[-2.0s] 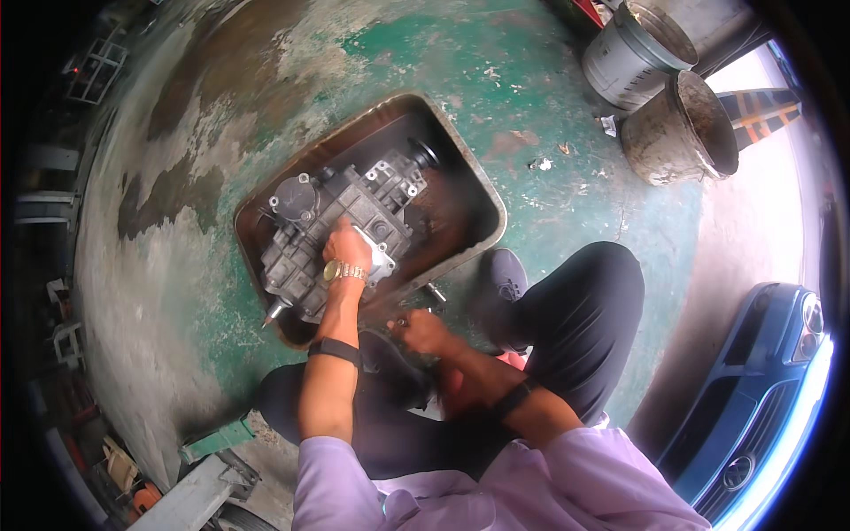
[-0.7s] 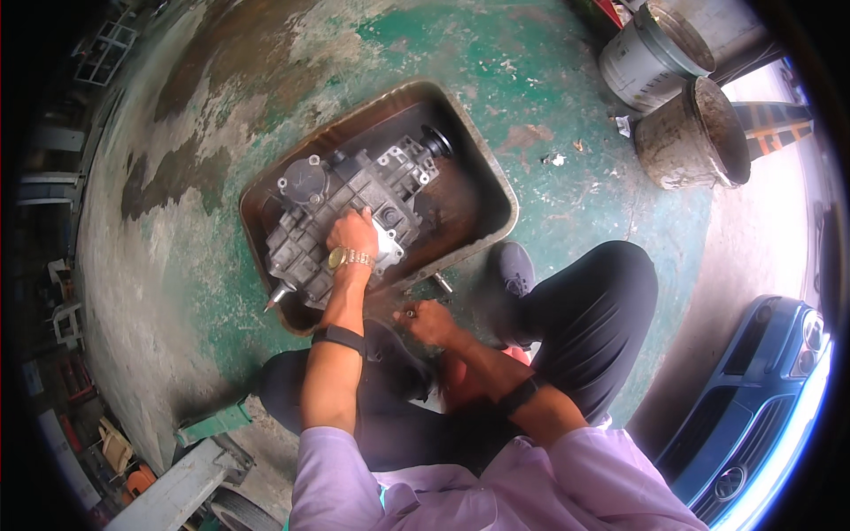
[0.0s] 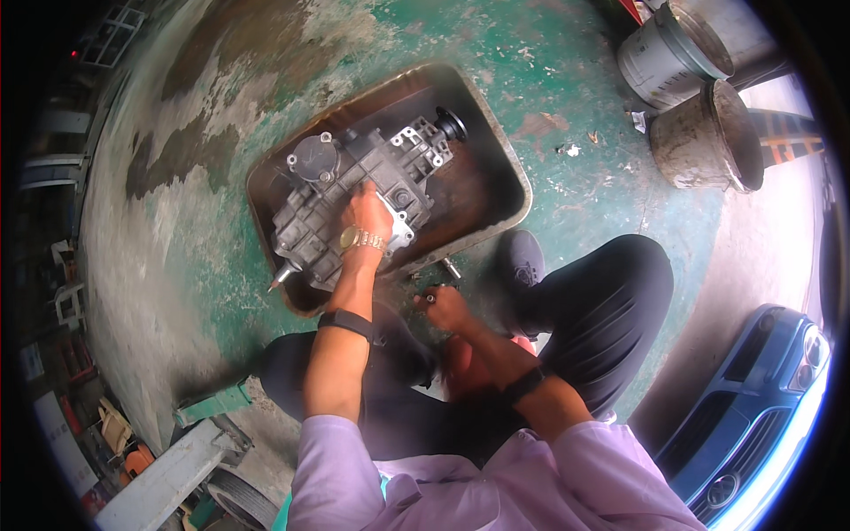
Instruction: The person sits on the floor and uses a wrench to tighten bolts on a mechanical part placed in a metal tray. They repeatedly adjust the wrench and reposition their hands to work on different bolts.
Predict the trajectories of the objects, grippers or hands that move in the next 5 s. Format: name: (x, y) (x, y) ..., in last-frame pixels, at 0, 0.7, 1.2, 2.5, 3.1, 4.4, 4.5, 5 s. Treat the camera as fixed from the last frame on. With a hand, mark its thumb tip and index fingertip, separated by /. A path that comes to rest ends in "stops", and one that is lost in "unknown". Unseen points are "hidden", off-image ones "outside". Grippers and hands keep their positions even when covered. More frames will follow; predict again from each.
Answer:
steel ratchet wrench with socket: (430, 299) (535, 237) (538, 228) (384, 260) (388, 252) (387, 256) (386, 255) (395, 251)
left hand: (384, 197)/(370, 192) (417, 220)/(403, 219) (433, 290)/(434, 279) (331, 233)/(360, 228) (334, 213)/(342, 219) (350, 204)/(353, 216) (351, 204)/(354, 216) (355, 204)/(360, 228)
right hand: (416, 300)/(426, 301) (502, 207)/(503, 250) (521, 195)/(518, 247) (422, 234)/(404, 254) (444, 255)/(422, 259) (427, 274)/(399, 289) (427, 274)/(399, 289) (437, 262)/(410, 274)

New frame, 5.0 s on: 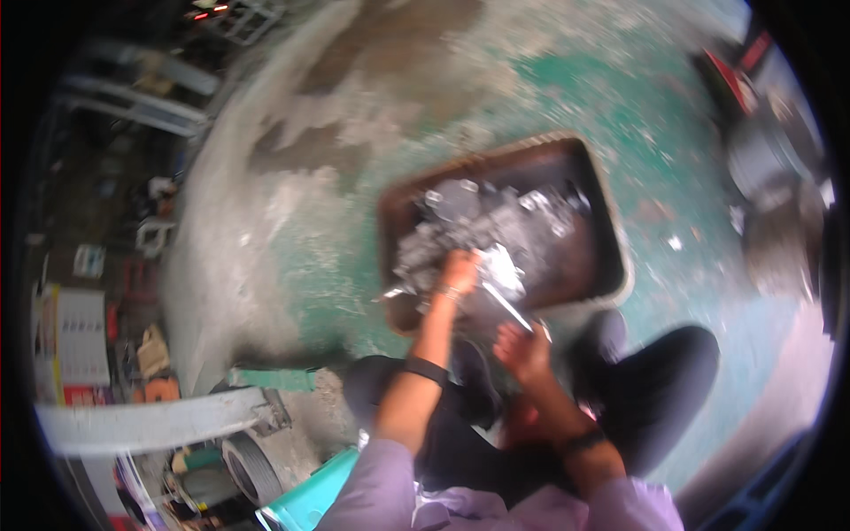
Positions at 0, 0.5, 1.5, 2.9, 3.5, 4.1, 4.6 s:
steel ratchet wrench with socket: (502, 301) (503, 297) (509, 236) (486, 311) (501, 305) (478, 213) (535, 266)
left hand: (478, 250)/(476, 272) (486, 247)/(479, 267) (499, 268)/(503, 283) (485, 274)/(466, 261) (490, 269)/(470, 261) (451, 253)/(471, 259) (487, 252)/(483, 262)
right hand: (536, 321)/(509, 325) (535, 324)/(510, 330) (479, 182)/(489, 186) (510, 347)/(498, 359) (533, 334)/(521, 339) (472, 162)/(477, 160) (577, 253)/(571, 258)

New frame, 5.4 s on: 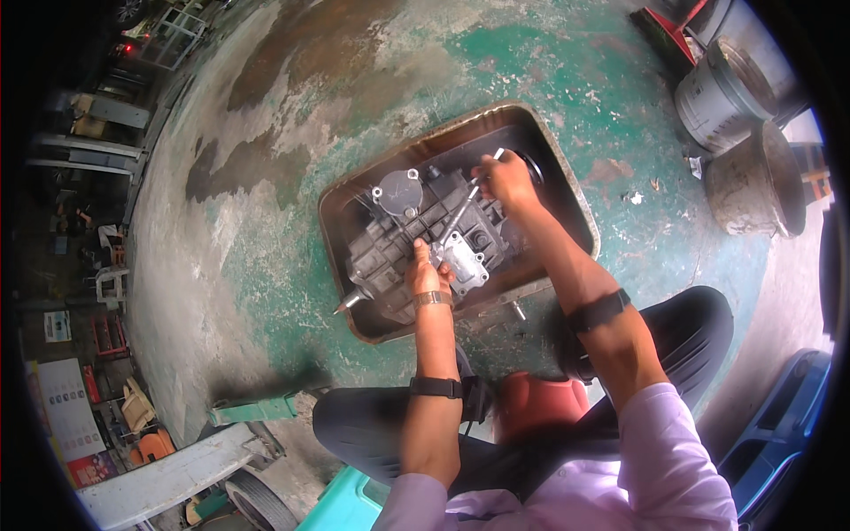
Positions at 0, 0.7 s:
steel ratchet wrench with socket: (466, 207) (495, 267)
left hand: (418, 237)/(431, 241) (449, 244)/(434, 251)
right hand: (487, 158)/(487, 165) (533, 261)/(524, 264)

